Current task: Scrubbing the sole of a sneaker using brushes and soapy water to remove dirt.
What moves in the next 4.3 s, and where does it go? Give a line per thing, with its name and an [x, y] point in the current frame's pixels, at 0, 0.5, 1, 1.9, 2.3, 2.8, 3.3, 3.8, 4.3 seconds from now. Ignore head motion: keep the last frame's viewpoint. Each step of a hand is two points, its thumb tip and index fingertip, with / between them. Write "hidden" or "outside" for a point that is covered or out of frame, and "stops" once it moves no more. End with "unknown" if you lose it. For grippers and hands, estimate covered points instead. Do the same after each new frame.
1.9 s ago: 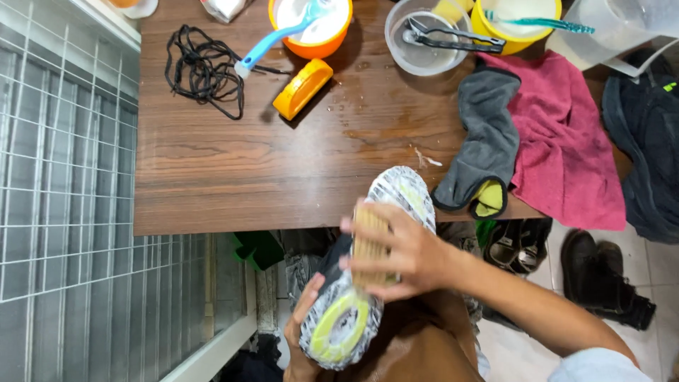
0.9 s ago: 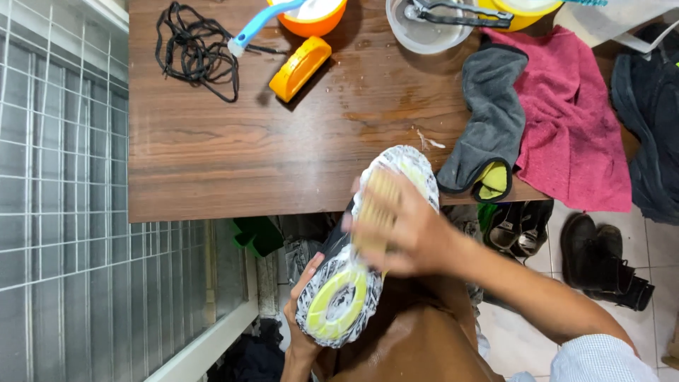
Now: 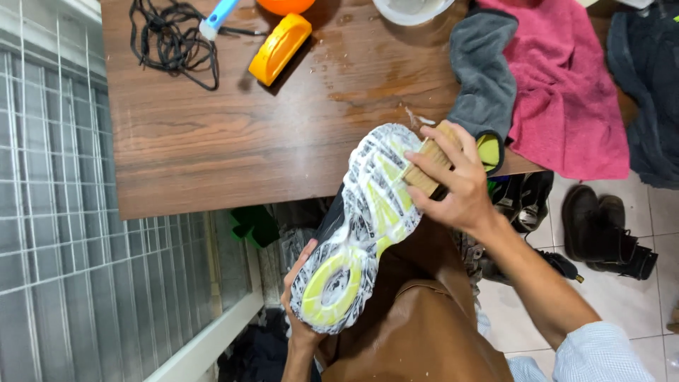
black sneaker with yellow-green sole: [356, 229] [337, 238] [334, 239] [333, 235] [334, 238] [338, 236] [332, 239] [337, 234] [331, 238]
wooden scrub brush: [433, 159] [409, 222] [397, 212] [409, 173] [382, 231] [403, 151] [366, 220] [391, 148] [382, 193]
left hand: [342, 291]/[305, 255] [318, 292]/[283, 256] [313, 289]/[282, 255] [310, 285]/[284, 252] [305, 284]/[285, 252] [308, 287]/[282, 256] [307, 283]/[285, 253] [311, 285]/[285, 254] [313, 288]/[286, 254]
right hand: [410, 183]/[409, 156] [393, 263]/[388, 227] [385, 241]/[381, 199] [386, 209]/[382, 181] [378, 256]/[368, 220] [388, 176]/[403, 129] [361, 225]/[359, 208] [378, 162]/[375, 136] [370, 216]/[360, 191]

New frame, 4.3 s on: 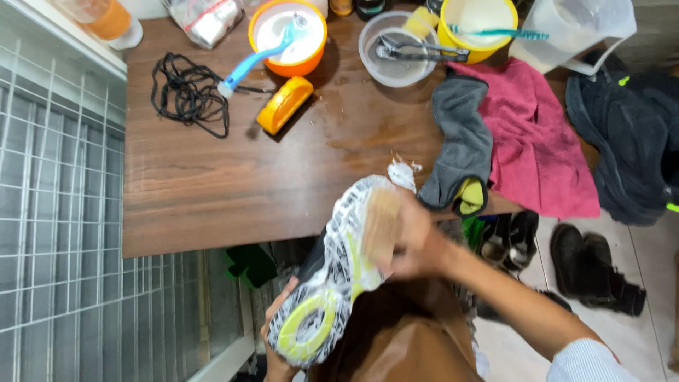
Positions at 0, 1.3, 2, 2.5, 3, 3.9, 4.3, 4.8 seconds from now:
black sneaker with yellow-green sole: [331, 272] [334, 268] [337, 271] [341, 265] [342, 269] [331, 271] [336, 265] [345, 265]
wooden scrub brush: [381, 226] [345, 251] [349, 261] [408, 183] [385, 284] [393, 226] [377, 227] [395, 159]
left hand: [314, 322]/[288, 288] [324, 321]/[287, 285] [325, 334]/[288, 291] [319, 327]/[288, 291] [313, 323]/[292, 292] [314, 324]/[287, 290] [312, 319]/[286, 285] [328, 324]/[292, 287]
right hand: [370, 248]/[361, 225] [337, 270]/[328, 250] [344, 283]/[333, 267] [391, 219]/[388, 199] [380, 306]/[370, 281] [382, 249]/[375, 217] [363, 235]/[363, 198] [372, 180]/[377, 151]

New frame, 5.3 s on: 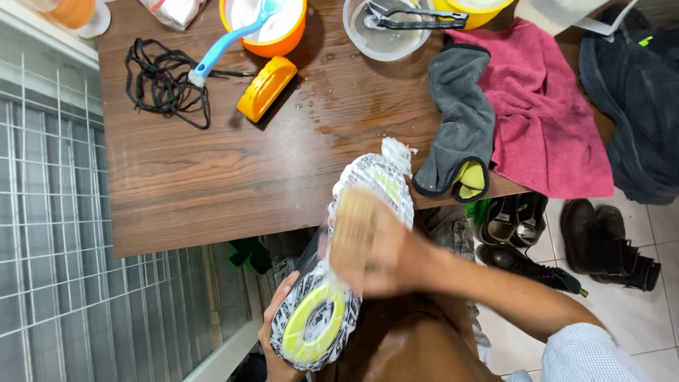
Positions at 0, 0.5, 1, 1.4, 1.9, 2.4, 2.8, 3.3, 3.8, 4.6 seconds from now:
black sneaker with yellow-green sole: [337, 262] [339, 258] [337, 265] [334, 262] [333, 260] [335, 261] [330, 259] [349, 268] [366, 272] [382, 278]
wooden scrub brush: [352, 233] [381, 178] [375, 173] [378, 212] [380, 193] [388, 172] [388, 241] [420, 215] [392, 269] [405, 270]
left hand: [322, 324]/[287, 289] [325, 323]/[287, 287] [325, 321]/[288, 287] [315, 313]/[290, 284] [324, 305]/[285, 281] [308, 305]/[285, 277] [310, 306]/[288, 277] [344, 326]/[302, 294] [364, 339]/[322, 307] [392, 362]/[339, 309]
right hand: [339, 257]/[336, 225] [366, 214]/[364, 179] [354, 199]/[348, 168] [360, 237]/[364, 204] [368, 222]/[350, 198] [369, 187]/[368, 170] [372, 259]/[372, 252] [402, 237]/[403, 239] [369, 302]/[367, 277] [375, 302]/[378, 266]

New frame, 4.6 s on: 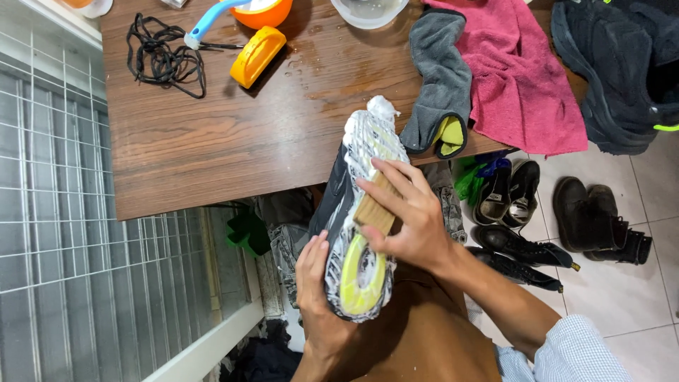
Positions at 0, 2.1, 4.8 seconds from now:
black sneaker with yellow-green sole: [361, 215] hidden [337, 229]
wooden scrub brush: [380, 202] [367, 119] [306, 47]
right hand: [354, 236]/[353, 195] [350, 135]/[352, 97] outside

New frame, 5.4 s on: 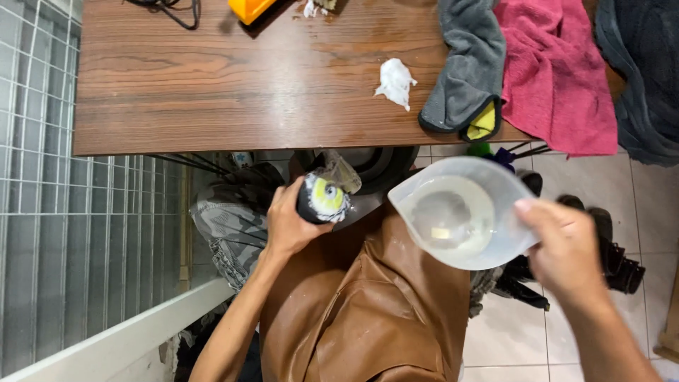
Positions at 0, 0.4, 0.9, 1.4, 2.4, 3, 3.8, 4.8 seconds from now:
clear plastic pitcher: [465, 212] [407, 216] [384, 194] [372, 192] [378, 196] [376, 190] [379, 192] [381, 188]
left hand: [332, 225]/[305, 178] [341, 219]/[328, 169] [340, 198]/[324, 166] [339, 198]/[322, 162] [341, 191]/[324, 159] [341, 199]/[327, 166] [333, 193]/[318, 160] [335, 198]/[321, 161]
right hand: [522, 205]/[513, 219] [447, 214]/[441, 221] [418, 189]/[426, 212] [405, 176]/[409, 199] [406, 191]/[410, 209] [402, 168]/[407, 187] [405, 179]/[409, 196] [408, 167]/[404, 182]

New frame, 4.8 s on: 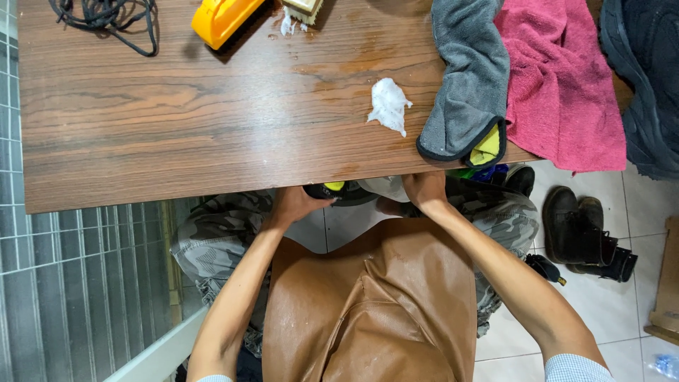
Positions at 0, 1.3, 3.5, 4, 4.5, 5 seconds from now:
black sneaker with yellow-green sole: [325, 190] [309, 188] hidden hidden [263, 271] [308, 191]
clear plastic pitcher: [384, 189] [394, 189] outside outside stops
pink cloth: [560, 85] [560, 85] [560, 85] [547, 78] outside outside
left hand: [334, 200]/[313, 159] [325, 196]/[298, 165] unknown
right hand: [411, 158]/[408, 174] [417, 163]/[425, 183] outside [537, 58]/[549, 43] outside outside

